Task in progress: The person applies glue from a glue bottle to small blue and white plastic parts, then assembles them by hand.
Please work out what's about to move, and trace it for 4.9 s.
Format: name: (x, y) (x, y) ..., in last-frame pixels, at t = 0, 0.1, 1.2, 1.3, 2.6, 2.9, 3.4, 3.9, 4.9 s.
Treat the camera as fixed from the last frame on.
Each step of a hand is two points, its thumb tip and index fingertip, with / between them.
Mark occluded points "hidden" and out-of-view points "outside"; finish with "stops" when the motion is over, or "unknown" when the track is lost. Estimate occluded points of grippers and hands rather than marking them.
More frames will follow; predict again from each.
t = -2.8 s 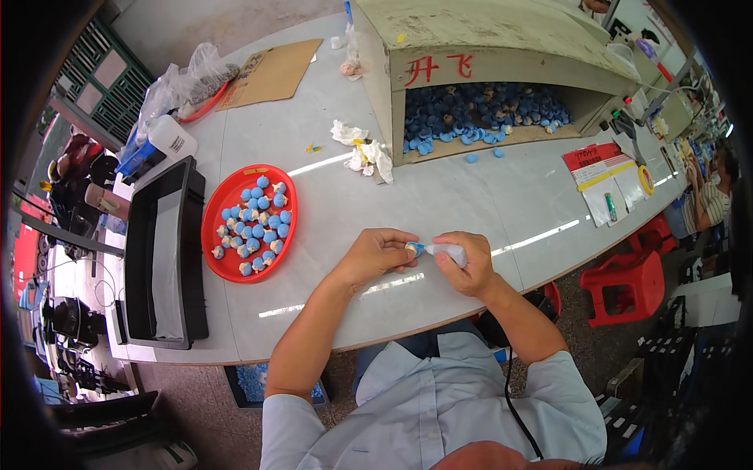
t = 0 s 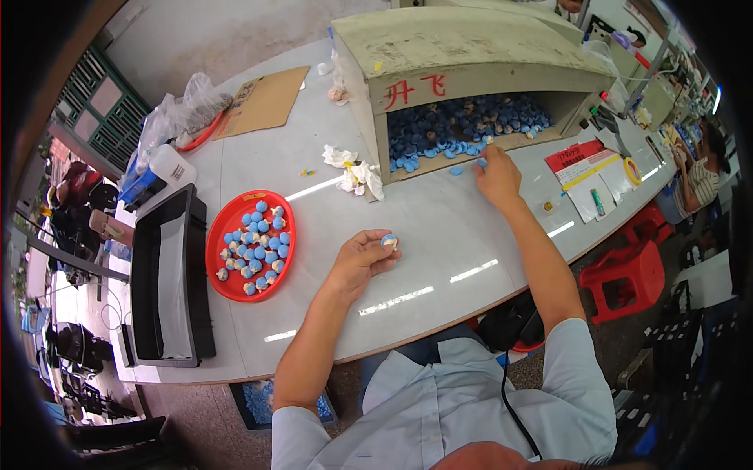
round blue and white plastic part: (389, 242) (391, 240) (394, 229) (395, 230) (395, 231) (390, 233) (394, 243) (396, 245) (385, 226)
blue plastic cap: (481, 162) (485, 160) (390, 225) (391, 228) (390, 229) (387, 231) hidden hidden (384, 222)
left hand: (390, 243)/(389, 234) (393, 243)/(390, 233) (385, 230)/(392, 225) (386, 231)/(392, 225) (387, 231)/(392, 226) (379, 227)/(390, 233) (386, 231)/(392, 237) (389, 232)/(395, 238) (373, 222)/(375, 218)
right hand: (482, 163)/(485, 151) (486, 163)/(489, 152) (402, 226)/(393, 217) (401, 228)/(393, 219) (402, 234)/(393, 220) (388, 232)/(397, 234) (393, 222)/(405, 238) (396, 224)/(407, 239) (394, 221)/(388, 219)

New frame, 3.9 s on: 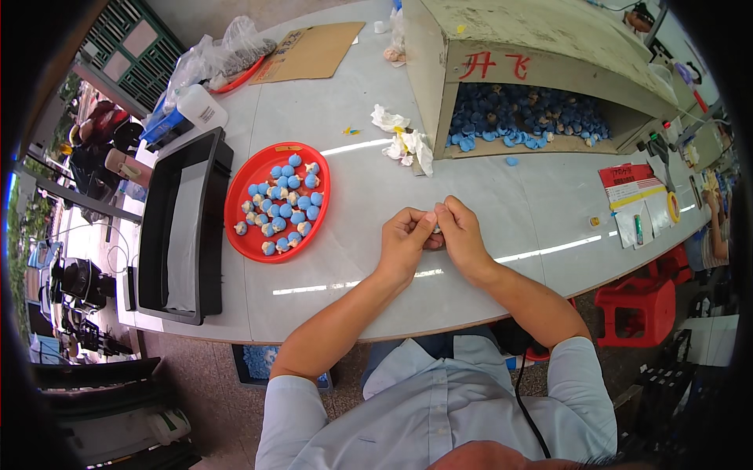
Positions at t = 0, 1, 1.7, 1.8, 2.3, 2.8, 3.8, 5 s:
round blue and white plastic part: (437, 227) (428, 205) (427, 217) stops
left hand: (431, 212)/(436, 219) (417, 198)/(418, 193) (423, 214)/(425, 211) stops
right hand: (440, 205)/(449, 223) (439, 201)/(432, 198) (436, 216)/(429, 211) stops

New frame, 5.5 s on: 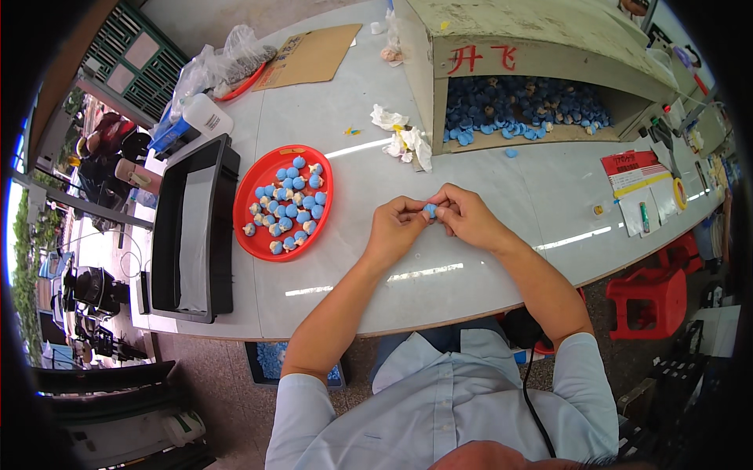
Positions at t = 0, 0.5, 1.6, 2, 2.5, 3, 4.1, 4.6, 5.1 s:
round blue and white plastic part: (429, 211) (428, 208) (428, 209) (429, 212) (427, 210) (426, 212) (428, 205) (428, 201) (329, 178)
blue plastic cap: (429, 208) (428, 206) (428, 206) (429, 210) (427, 206) (424, 208) (428, 203) (428, 199) (332, 179)
left hand: (428, 212)/(428, 206) (426, 210)/(425, 204) (425, 209)/(424, 203) (427, 211)/(425, 206) (425, 207)/(423, 201) (417, 196)/(421, 195) (429, 207)/(430, 199) (427, 204)/(428, 195) (319, 181)/(339, 168)
right hand: (441, 209)/(432, 207) (438, 208)/(431, 202) (439, 206)/(431, 202) (438, 211)/(433, 207) (438, 207)/(430, 202) (434, 205)/(434, 213) (436, 205)/(437, 211) (438, 200)/(435, 206) (490, 150)/(488, 144)

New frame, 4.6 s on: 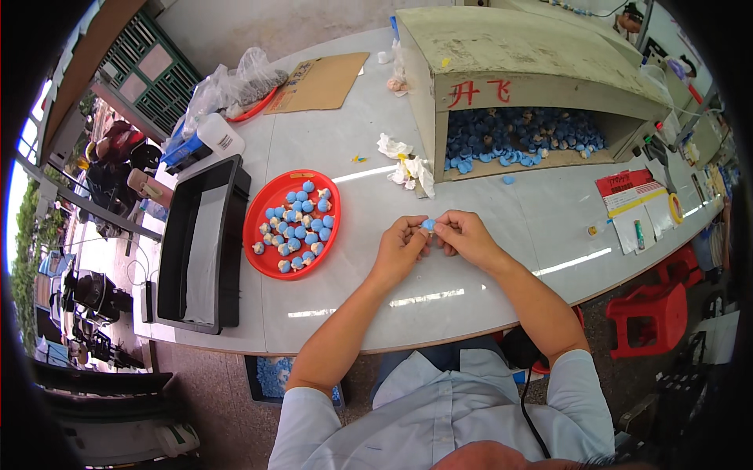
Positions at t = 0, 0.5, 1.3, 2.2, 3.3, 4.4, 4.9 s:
small translucent glue bottle with blue nozzle: (595, 228) (595, 228) (595, 228) (598, 231) (480, 272) (474, 279) (476, 280)
round blue and white plastic part: (428, 227) (336, 204) hidden hidden hidden hidden hidden
blue plastic cap: (428, 224) (338, 204) hidden hidden hidden hidden hidden
round blue and white plastic part: hidden hidden (426, 228) (436, 243) (445, 264) (440, 257) (441, 258)
left hand: (428, 229)/(428, 221) (327, 205)/(345, 194) (431, 240)/(419, 220) (440, 246)/(440, 241) (445, 266)/(449, 259) (442, 258)/(444, 253) (442, 258)/(444, 254)
right hand: (438, 226)/(435, 231) (487, 177)/(485, 172) (432, 221)/(430, 225) (588, 227)/(610, 223) (475, 274)/(475, 259) (462, 279)/(468, 266) (463, 279)/(469, 266)

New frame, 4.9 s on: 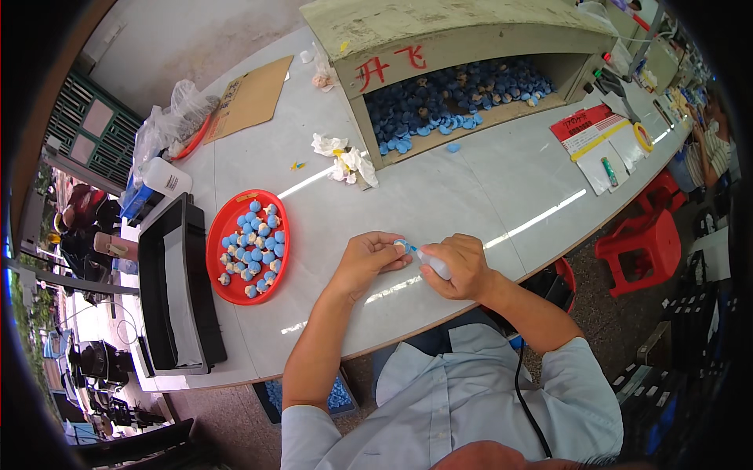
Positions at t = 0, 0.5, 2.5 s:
small translucent glue bottle with blue nozzle: (434, 264) (463, 236) (552, 181)
round blue and white plastic part: (401, 246) (401, 244) (390, 225)
left hand: (402, 245)/(404, 240) (401, 243)/(405, 238) (391, 226)/(389, 218)
right hand: (426, 263)/(428, 249) (456, 242)/(458, 220) (395, 214)/(392, 212)

